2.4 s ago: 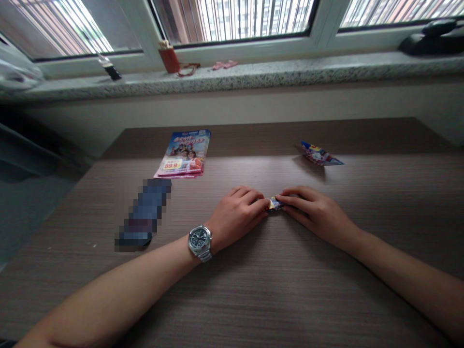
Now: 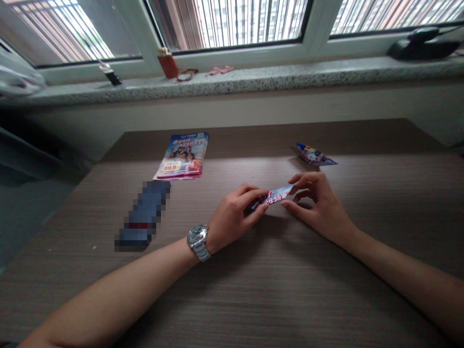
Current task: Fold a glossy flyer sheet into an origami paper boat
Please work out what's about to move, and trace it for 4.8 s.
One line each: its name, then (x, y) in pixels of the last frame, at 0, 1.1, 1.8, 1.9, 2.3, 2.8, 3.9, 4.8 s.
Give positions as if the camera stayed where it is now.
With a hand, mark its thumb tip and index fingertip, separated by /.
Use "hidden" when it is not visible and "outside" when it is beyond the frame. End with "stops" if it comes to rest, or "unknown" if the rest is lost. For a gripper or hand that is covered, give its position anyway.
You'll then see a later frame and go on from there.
left hand: (267, 207)/(272, 194) (276, 213)/(281, 200) (277, 213)/(281, 203) (276, 214)/(280, 202) (274, 212)/(278, 201) (272, 214)/(275, 193) (268, 220)/(278, 189) (267, 217)/(278, 191)
right hand: (285, 203)/(297, 186) (280, 208)/(279, 203) (279, 209)/(280, 205) (279, 208)/(281, 206) (277, 210)/(280, 206) (276, 211)/(280, 205) (274, 216)/(276, 201) (275, 217)/(278, 201)

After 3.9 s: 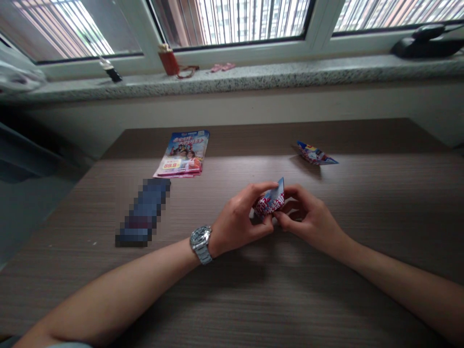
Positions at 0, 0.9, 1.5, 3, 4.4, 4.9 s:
left hand: (268, 218)/(278, 187) (267, 215)/(279, 189) (264, 214)/(276, 189) (264, 212)/(271, 201) (268, 217)/(277, 198) (260, 206)/(266, 195)
right hand: (274, 214)/(276, 199) (275, 216)/(278, 200) (274, 216)/(278, 201) (274, 216)/(280, 200) (280, 216)/(282, 198) (283, 214)/(282, 197)

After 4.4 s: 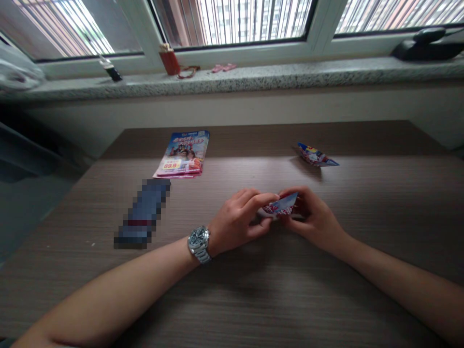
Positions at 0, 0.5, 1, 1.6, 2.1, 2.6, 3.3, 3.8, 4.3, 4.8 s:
colorful folded paper boat: (281, 205) (277, 202) (274, 194) (273, 192) (302, 158) (316, 151) (284, 172) (271, 191) (272, 195) (271, 196)
colorful folded paper boat: (315, 157) (315, 157) (315, 157) (315, 157) (315, 157) (315, 157) (281, 180) (270, 199) (272, 201) (270, 203)
left hand: (269, 219)/(278, 200) (260, 208)/(267, 197) (258, 200)/(262, 195) (255, 198)/(259, 188) (256, 202)/(260, 192) (257, 203)/(261, 195) (254, 198)/(254, 183) (256, 200)/(256, 191) (255, 200)/(264, 190) (254, 201)/(263, 191)
right hand: (280, 218)/(283, 200) (284, 216)/(283, 198) (287, 212)/(287, 186) (291, 203)/(287, 197) (318, 168)/(318, 162) (329, 160)/(331, 156) (305, 182)/(302, 180) (293, 199)/(290, 197) (292, 203)/(286, 193) (292, 209)/(282, 194)

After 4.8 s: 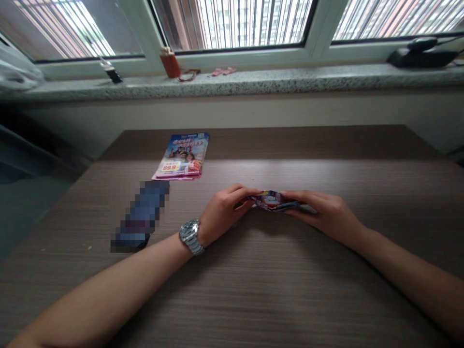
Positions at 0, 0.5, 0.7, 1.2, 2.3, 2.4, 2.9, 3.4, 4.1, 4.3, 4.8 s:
colorful folded paper boat: (270, 199) (270, 201) (270, 201) (272, 205) (272, 208) (272, 208) (273, 208) (274, 207) (300, 163) (310, 157) (309, 156)
colorful folded paper boat: (270, 206) (270, 206) (270, 206) (272, 210) (273, 213) (273, 214) (274, 213) (274, 212) (299, 168) (308, 163) (307, 161)
left hand: (253, 203)/(263, 194) (253, 204)/(260, 200) (255, 202)/(261, 197) (266, 221)/(268, 198) (266, 220)/(268, 203) (266, 220)/(268, 204) (265, 220)/(267, 204) (263, 214)/(269, 201) (255, 208)/(262, 191) (255, 208)/(261, 193) (255, 208)/(261, 197)
right hand: (291, 212)/(281, 196) (294, 211)/(280, 199) (291, 213)/(279, 197) (287, 217)/(279, 200) (286, 220)/(279, 205) (286, 220)/(280, 205) (286, 220)/(280, 205) (291, 211)/(288, 200) (312, 178)/(312, 178) (319, 170)/(321, 170) (317, 170)/(322, 169)

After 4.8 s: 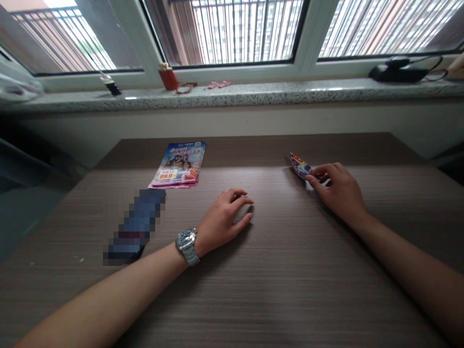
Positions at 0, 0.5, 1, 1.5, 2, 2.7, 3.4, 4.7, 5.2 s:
glossy flyer sheet: (180, 163) (180, 163) (180, 163) (180, 163) (185, 167) (238, 180) (264, 197) (257, 207) (257, 205)
left hand: (250, 216)/(256, 204) (251, 217)/(255, 206) (251, 217)/(256, 206) (234, 199)/(225, 176) (232, 195)/(218, 173) (262, 240)/(263, 211) (274, 255)/(280, 228) (252, 218)/(252, 194) (259, 249)/(268, 211)
right hand: (309, 177)/(313, 176) (284, 212)/(277, 200) (278, 225)/(266, 207) (277, 224)/(265, 208) (277, 224)/(266, 208) (280, 219)/(269, 205) (278, 221)/(264, 203) (279, 244)/(262, 215) (281, 234)/(264, 215)

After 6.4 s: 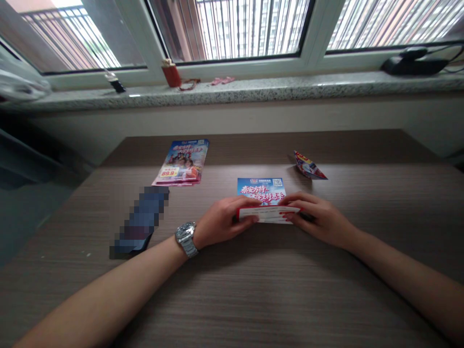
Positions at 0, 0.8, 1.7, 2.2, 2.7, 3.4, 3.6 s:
glossy flyer sheet: (264, 201) (264, 203) (265, 210) (265, 210) (266, 210) stops
left hand: (256, 220)/(262, 207) (254, 213)/(259, 194) stops
right hand: (290, 218)/(283, 214) (284, 217)/(276, 201) (283, 216)/(276, 197) (283, 215)/(278, 196) (282, 212)/(277, 192) (281, 212)/(279, 200) (283, 204)/(282, 201)

